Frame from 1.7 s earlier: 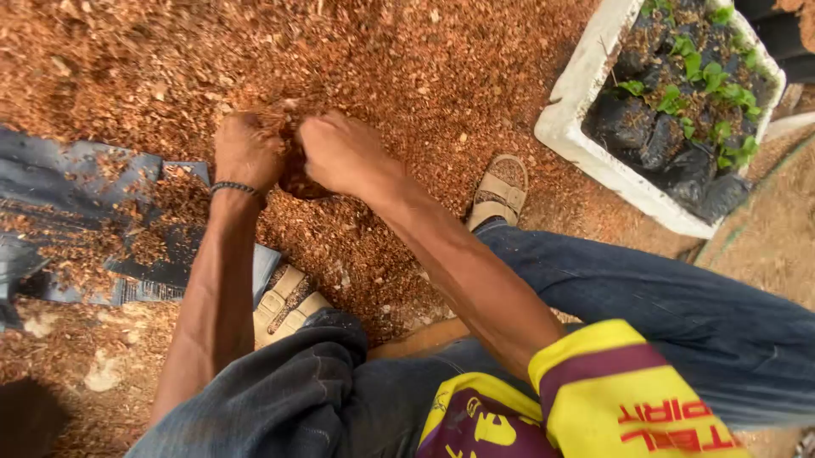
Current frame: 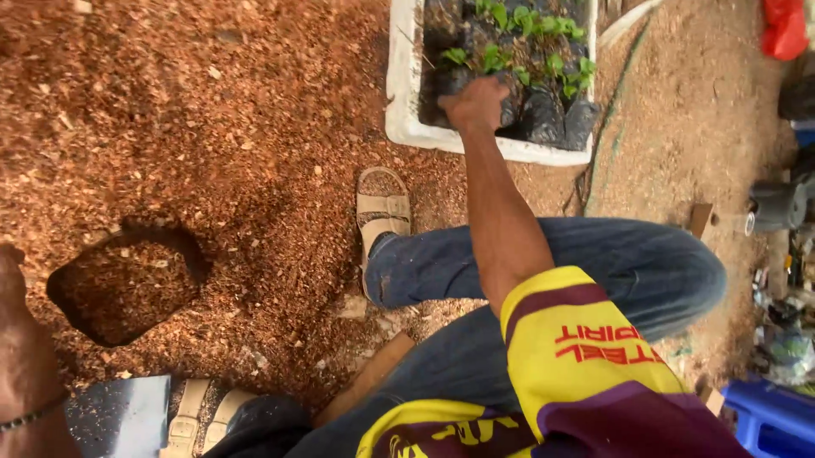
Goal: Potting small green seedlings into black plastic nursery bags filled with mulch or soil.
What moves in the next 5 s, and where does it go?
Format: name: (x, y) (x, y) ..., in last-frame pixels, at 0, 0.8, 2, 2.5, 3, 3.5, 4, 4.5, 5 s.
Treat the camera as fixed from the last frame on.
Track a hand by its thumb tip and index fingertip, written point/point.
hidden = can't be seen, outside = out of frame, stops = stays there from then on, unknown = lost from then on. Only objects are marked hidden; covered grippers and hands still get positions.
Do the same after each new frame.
green seedling with root ball: (456, 69) outside (39, 209) (88, 183) (127, 192) outside outside outside outside
small black plastic seedling bag: (452, 94) outside (6, 256) outside outside hidden hidden hidden hidden
right hand: (440, 98)/(495, 88) (78, 274)/(76, 227) (121, 159)/(71, 166) (150, 142)/(91, 145) (226, 137)/(184, 119) (118, 106)/(90, 97) (126, 179)/(95, 162) outside (66, 211)/(76, 215)

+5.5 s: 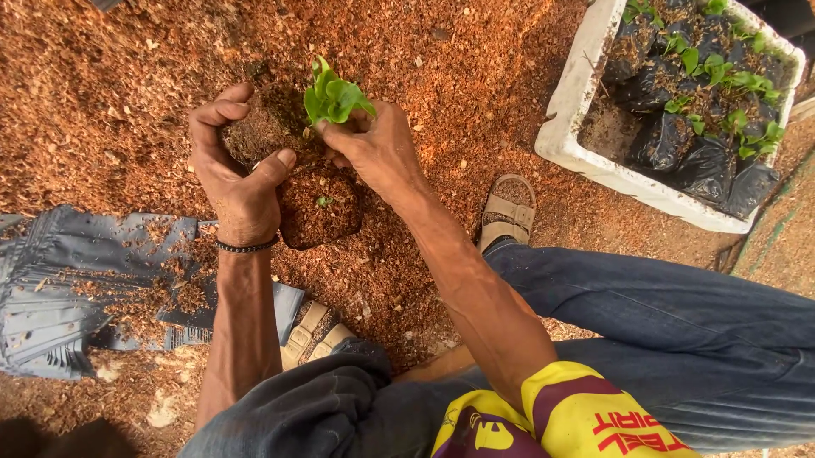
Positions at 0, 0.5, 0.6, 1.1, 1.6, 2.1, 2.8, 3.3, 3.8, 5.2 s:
black plastic nursery bag: (320, 209) (320, 209) (320, 209) (319, 192) (315, 213) (315, 213) (315, 213) (315, 213) (297, 200) (294, 207)
green seedling with root ball: (288, 122) (241, 122) (265, 123) (411, 132) (286, 130) (280, 126) (267, 130) (401, 93) (428, 134) (283, 224)
left hand: (286, 156)/(245, 111) (221, 129)/(213, 102) (243, 127)/(235, 97) (301, 195)/(302, 188) (282, 117)/(277, 89) (269, 112)/(285, 99) (260, 98)/(291, 93) (258, 158)/(283, 152) (318, 230)/(321, 201) (265, 200)/(268, 174)
right hand: (323, 128)/(325, 118) (361, 139)/(365, 96) (339, 153)/(342, 91) (425, 112)/(414, 105) (304, 159)/(303, 75) (332, 120)/(314, 86) (314, 157)/(321, 98) (389, 89)/(390, 72) (435, 115)/(423, 112) (325, 222)/(303, 190)

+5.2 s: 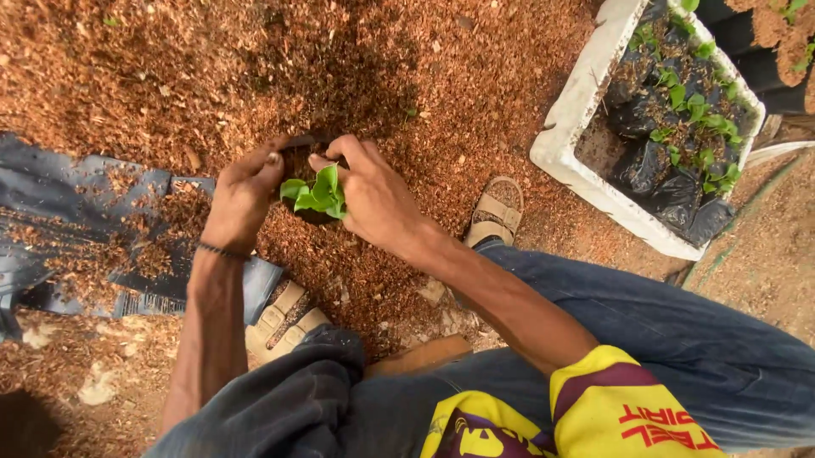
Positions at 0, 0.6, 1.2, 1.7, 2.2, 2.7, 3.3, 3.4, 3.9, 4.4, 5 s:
black plastic nursery bag: (312, 178) (326, 176) (331, 194) (328, 191) (336, 194) (362, 210) stops
green seedling with root ball: (315, 193) (329, 193) (335, 192) (335, 192) (335, 192) (335, 192) (301, 190) (290, 189) (344, 208) (340, 194) (375, 213)
left hand: (278, 166)/(283, 140) (312, 166)/(296, 129) (296, 156)/(301, 140) (285, 175)/(283, 181) (300, 164)/(302, 142) (307, 205)/(264, 141) (305, 184)/(291, 164) (300, 184)/(289, 168) (333, 210)/(340, 151) (346, 192)/(333, 176) (372, 228)/(338, 182)
right hand: (336, 199)/(321, 162) (464, 72)/(518, 61) (307, 144)/(294, 101) (317, 94)/(318, 62) (310, 154)/(299, 120) (376, 156)/(362, 101) (338, 154)/(339, 150) (345, 170)/(341, 167) (386, 238)/(384, 197) (363, 169)/(368, 154) (359, 103)/(354, 119)

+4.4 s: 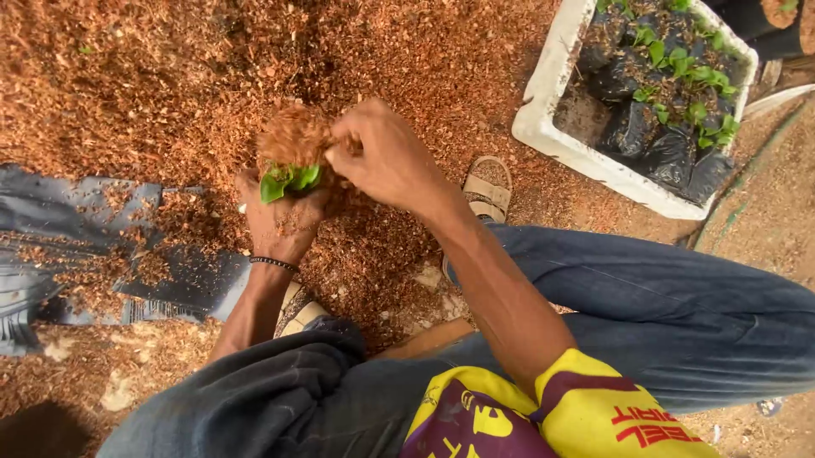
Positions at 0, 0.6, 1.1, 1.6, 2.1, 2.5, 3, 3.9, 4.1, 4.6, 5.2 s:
black plastic nursery bag: (312, 191) (312, 191) (312, 191) (312, 191) (316, 200) (304, 186) (301, 178) (303, 180) (303, 180) (303, 180) (316, 160)
green seedling with root ball: (292, 182) (316, 195) (316, 195) (316, 195) (299, 194) (301, 184) (301, 164) (308, 179) (308, 179) (308, 179) (309, 164)
left hand: (321, 187)/(309, 173) (348, 221)/(313, 179) (308, 218)/(309, 193) (283, 169)/(266, 132) (287, 188)/(276, 155) (288, 176)/(259, 143) (300, 195)/(257, 166) (276, 177)/(257, 150) (233, 163)/(216, 129) (265, 172)/(229, 129) (284, 159)/(261, 131)
right hand: (332, 163)/(337, 148) (326, 99)/(326, 117) (264, 105)/(269, 103) (307, 141)/(307, 134) (329, 119)/(327, 119) (364, 116)/(359, 134) (362, 96)/(400, 68) (266, 91)/(278, 93) (301, 116)/(301, 111) (356, 135)/(330, 139) (359, 158)/(333, 141)

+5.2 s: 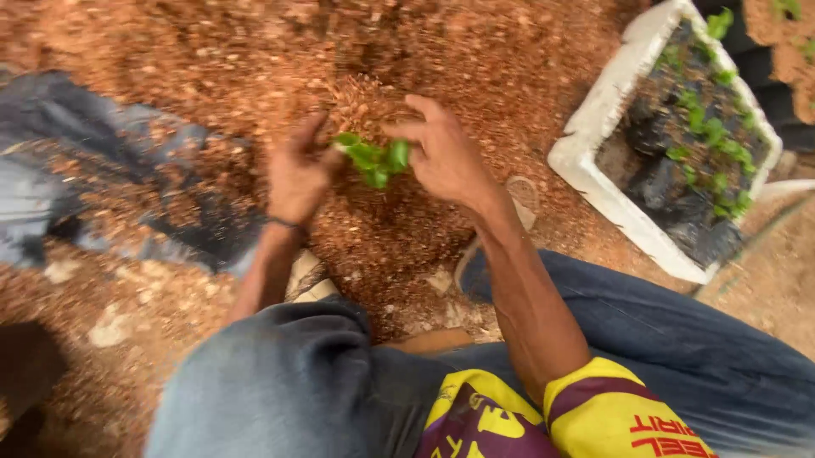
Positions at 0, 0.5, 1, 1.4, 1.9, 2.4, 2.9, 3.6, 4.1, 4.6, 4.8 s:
black plastic nursery bag: (367, 155) (377, 156) (188, 305) outside hidden hidden hidden hidden hidden hidden hidden
green seedling with root ball: (373, 158) (375, 155) (167, 371) outside hidden hidden hidden hidden hidden hidden hidden
black plastic nursery bag: hidden hidden hidden hidden (261, 280) (274, 261) (250, 249) (258, 245) (287, 225) (316, 192) (97, 215)
left hand: (339, 148)/(321, 117) (336, 146)/(320, 131) (156, 358)/(175, 344) outside (151, 407)/(113, 430) (304, 280)/(280, 265) (256, 261)/(252, 261) (255, 234)/(280, 246) (260, 232)/(259, 216) (297, 209)/(295, 197) (132, 240)/(114, 209)
right hand: (409, 161)/(387, 141) (417, 116)/(406, 126) (418, 109)/(404, 110) (398, 137)/(391, 130) (394, 277)/(369, 266) (347, 203)/(340, 174) (369, 185)/(364, 172) (284, 236)/(290, 244) (332, 208)/(332, 183) (317, 228)/(327, 238) (262, 166)/(237, 166)

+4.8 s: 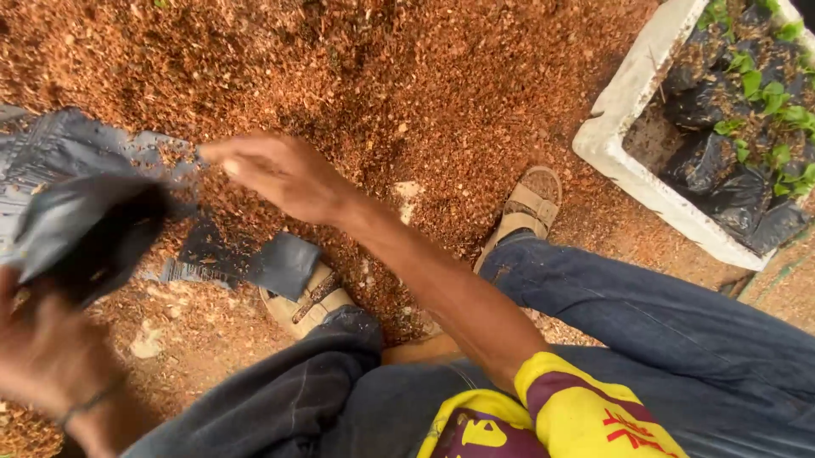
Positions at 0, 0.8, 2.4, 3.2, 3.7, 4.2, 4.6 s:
black plastic nursery bag: (89, 235) (301, 174) (307, 174) (323, 171) (336, 154) (332, 164) (328, 167)
left hand: (118, 260)/(96, 231) (250, 190)/(249, 151) (296, 182)/(258, 133) (286, 156)/(286, 146) (291, 189)/(280, 176) (314, 204)/(310, 192) (306, 192)/(281, 180)

